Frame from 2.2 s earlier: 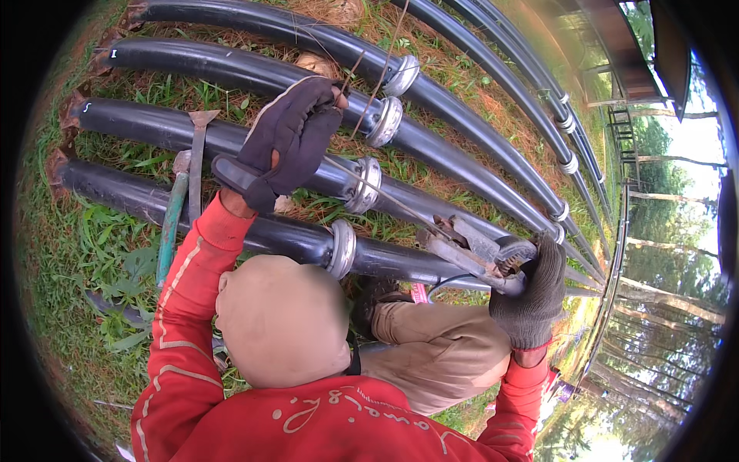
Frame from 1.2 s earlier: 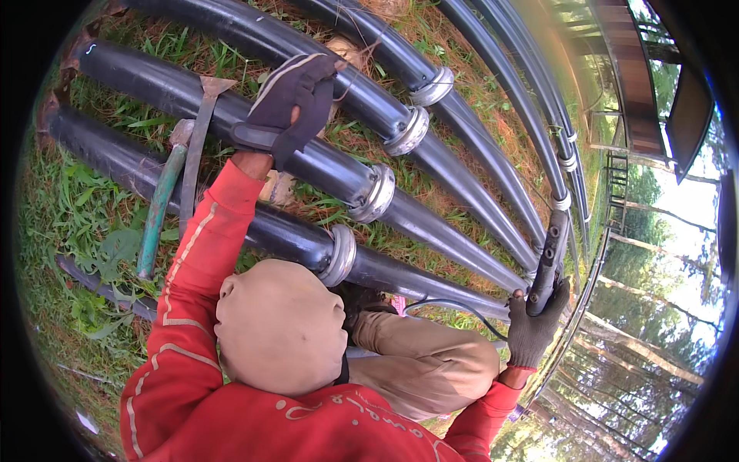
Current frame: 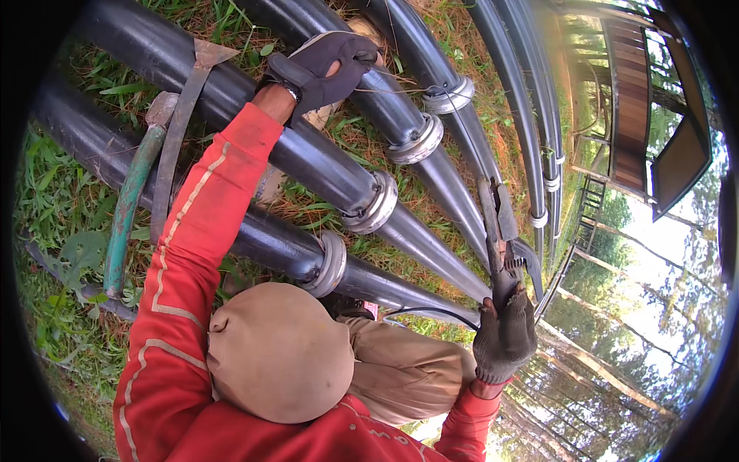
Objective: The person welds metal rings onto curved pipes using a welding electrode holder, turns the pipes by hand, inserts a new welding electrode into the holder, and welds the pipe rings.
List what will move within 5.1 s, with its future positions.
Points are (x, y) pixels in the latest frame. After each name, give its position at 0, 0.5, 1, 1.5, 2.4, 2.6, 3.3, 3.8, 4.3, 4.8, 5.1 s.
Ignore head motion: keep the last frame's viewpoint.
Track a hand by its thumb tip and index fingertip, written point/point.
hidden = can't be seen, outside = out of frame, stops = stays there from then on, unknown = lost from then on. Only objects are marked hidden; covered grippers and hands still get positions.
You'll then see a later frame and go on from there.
welding electrode holder: (503, 243) (500, 239) (500, 240) (501, 237) (501, 236) (501, 236) (512, 234) (512, 235) (511, 234) (511, 232) (522, 231)
left hand: (368, 57)/(371, 60) (362, 70)/(377, 68) (369, 69)/(375, 70) (372, 73)/(378, 74) (370, 71)/(376, 72) (373, 72)/(376, 77) (374, 69)/(380, 73) (379, 72)/(383, 75) stops

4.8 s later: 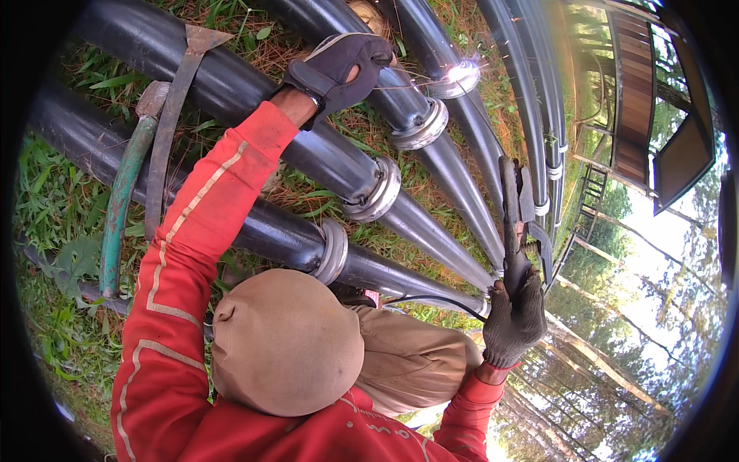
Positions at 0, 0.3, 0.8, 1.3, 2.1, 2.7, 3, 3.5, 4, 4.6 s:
left hand: (384, 55)/(387, 57) (383, 55)/(387, 57) (382, 57)/(386, 60) (381, 56)/(387, 56) (374, 60)/(386, 57) (375, 52)/(384, 50) (373, 53)/(387, 44) (382, 49)/(386, 51) (369, 54)/(385, 47) (368, 55)/(382, 48)

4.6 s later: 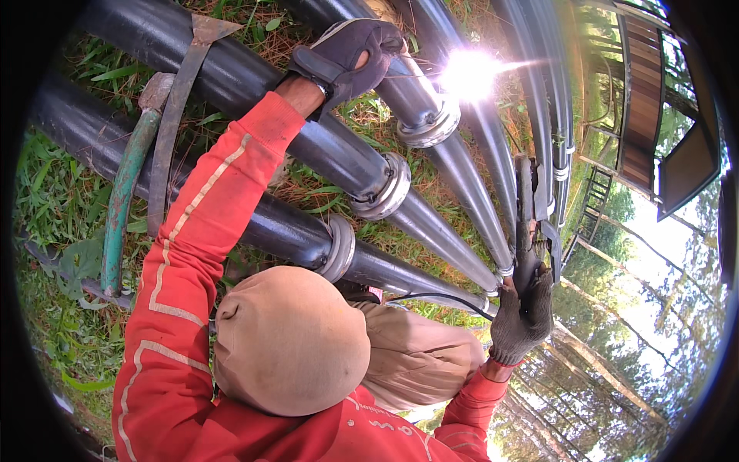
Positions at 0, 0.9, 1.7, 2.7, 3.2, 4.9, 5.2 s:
welding electrode holder: (530, 219) (563, 189) (548, 187) (559, 186) (550, 184) stops
thin bent filler wire: (412, 66) (436, 41) stops
left hand: (382, 49)/(396, 43) (418, 27)/(426, 26) (421, 33)/(427, 35) (419, 33)/(428, 34) (423, 35)/(431, 36) (426, 32)/(432, 33) (420, 38)/(431, 35)
right hand: (511, 282)/(541, 266) (538, 259)/(568, 242) (530, 256)/(556, 235) stops

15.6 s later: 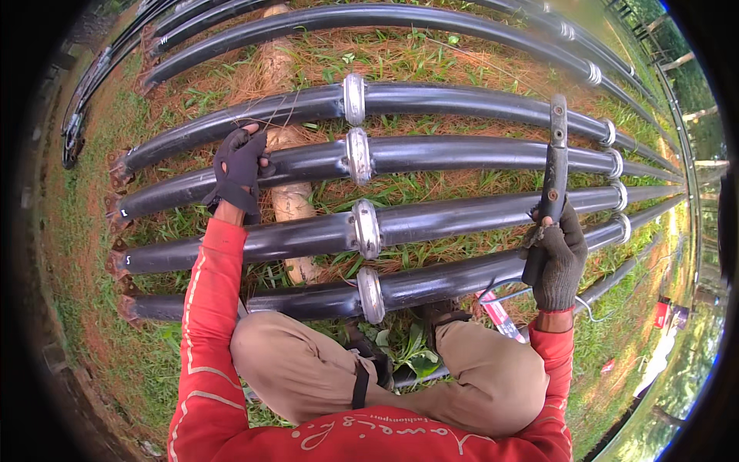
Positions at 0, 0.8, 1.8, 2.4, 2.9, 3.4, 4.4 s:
welding electrode holder: (555, 173) (480, 202) (465, 199) (461, 197) (461, 195) (466, 194) (470, 193)
thin bent filler wire: (273, 115) (326, 135) (352, 134) (361, 136) (362, 138) stops
left hand: (265, 134)/(259, 125) (345, 159)/(341, 154) (366, 161)/(363, 153) (368, 163)/(366, 157) (370, 165)/(368, 161) (371, 163)/(373, 156) (376, 166)/(373, 163)
right hand: (547, 219)/(551, 195) (480, 253)/(498, 221) (472, 247)/(487, 217) (469, 243)/(484, 213) (469, 243)/(485, 211) (473, 243)/(489, 213) (474, 245)/(491, 216)

